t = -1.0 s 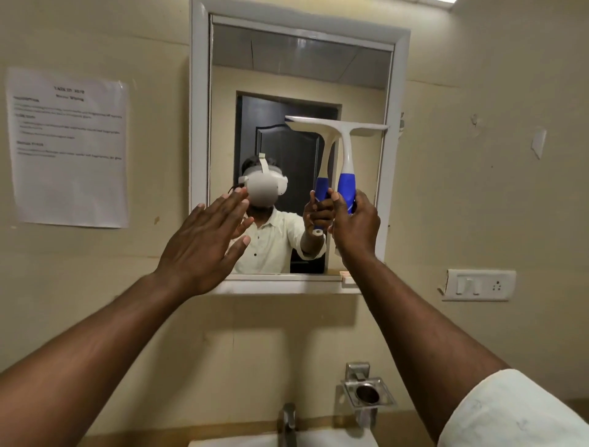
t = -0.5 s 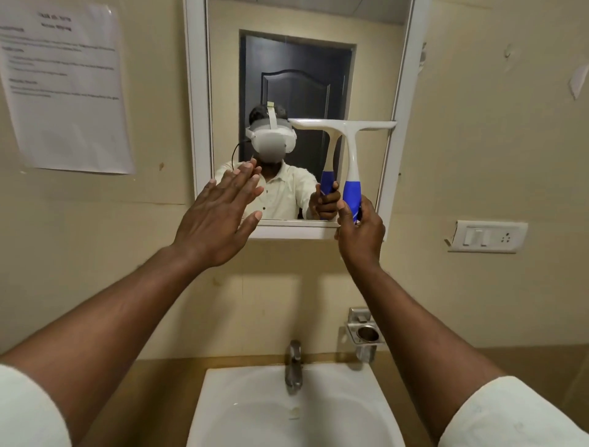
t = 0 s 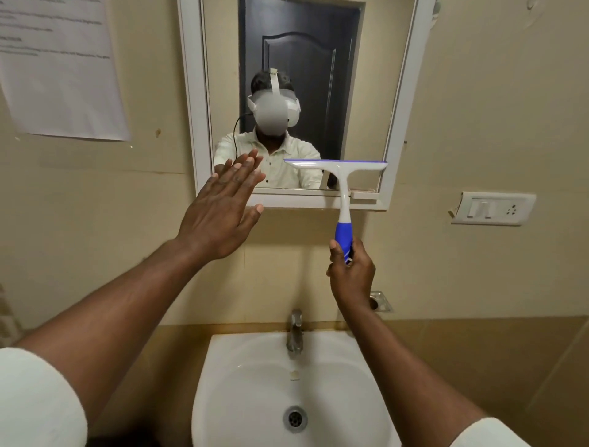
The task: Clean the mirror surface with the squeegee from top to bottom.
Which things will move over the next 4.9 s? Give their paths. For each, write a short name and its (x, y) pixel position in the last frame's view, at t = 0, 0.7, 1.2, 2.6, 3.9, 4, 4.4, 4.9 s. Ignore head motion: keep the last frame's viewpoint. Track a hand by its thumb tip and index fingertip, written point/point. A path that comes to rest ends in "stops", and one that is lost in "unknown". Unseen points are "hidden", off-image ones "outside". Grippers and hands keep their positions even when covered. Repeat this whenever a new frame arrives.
white squeegee with blue handle: (344, 209) (340, 220) outside (272, 35) (266, 215) (266, 222) (266, 238) (267, 238)
left hand: (260, 205)/(257, 165) (240, 198)/(238, 154) (197, 42)/outside (199, 112)/(191, 63) (203, 222)/(196, 185) (201, 226)/(195, 189) (196, 237)/(190, 200) (193, 229)/(185, 191)
right hand: (332, 240)/(337, 249) (328, 252)/(329, 256) outside (257, 69)/(279, 64) (252, 246)/(260, 249) (252, 253)/(260, 254) (251, 268)/(262, 268) (252, 268)/(262, 266)

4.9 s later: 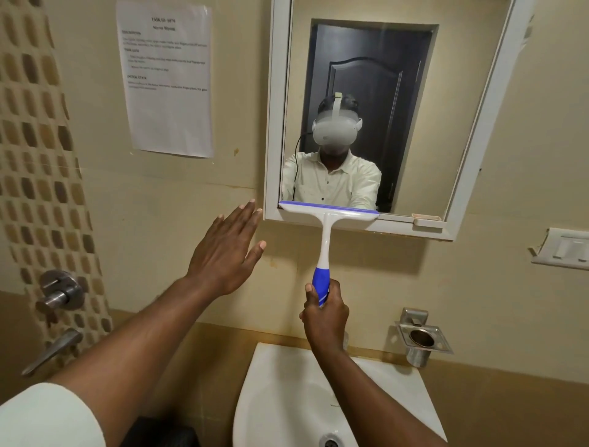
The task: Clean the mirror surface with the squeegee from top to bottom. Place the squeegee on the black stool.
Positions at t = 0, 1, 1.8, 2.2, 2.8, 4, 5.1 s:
white squeegee with blue handle: (324, 256) (324, 254) (315, 224) (319, 209) (400, 25) (170, 150) (135, 304)
left hand: (261, 241)/(257, 206) (270, 231)/(261, 190) (253, 228)/(246, 184) (247, 227)/(240, 181) (241, 212)/(231, 166) (87, 231)/(72, 188) (60, 338)/(56, 313)
right hand: (307, 283)/(317, 282) (305, 281)/(315, 280) (299, 252)/(303, 256) (304, 237)/(310, 241) (396, 62)/(409, 52) (173, 177)/(184, 179) (135, 320)/(146, 318)

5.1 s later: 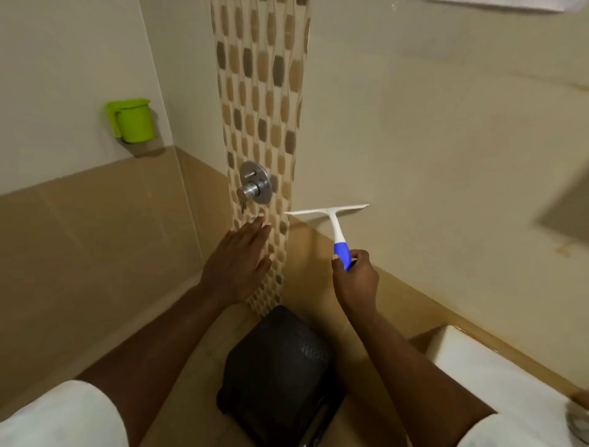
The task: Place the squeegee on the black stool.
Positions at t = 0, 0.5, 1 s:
white squeegee with blue handle: (339, 236) (310, 298) (299, 339)
left hand: (272, 253)/(269, 221) (258, 297)/(257, 272) (254, 341)/(253, 318)
right hand: (338, 256)/(346, 256) (306, 312)/(313, 317) (288, 349)/(299, 354)

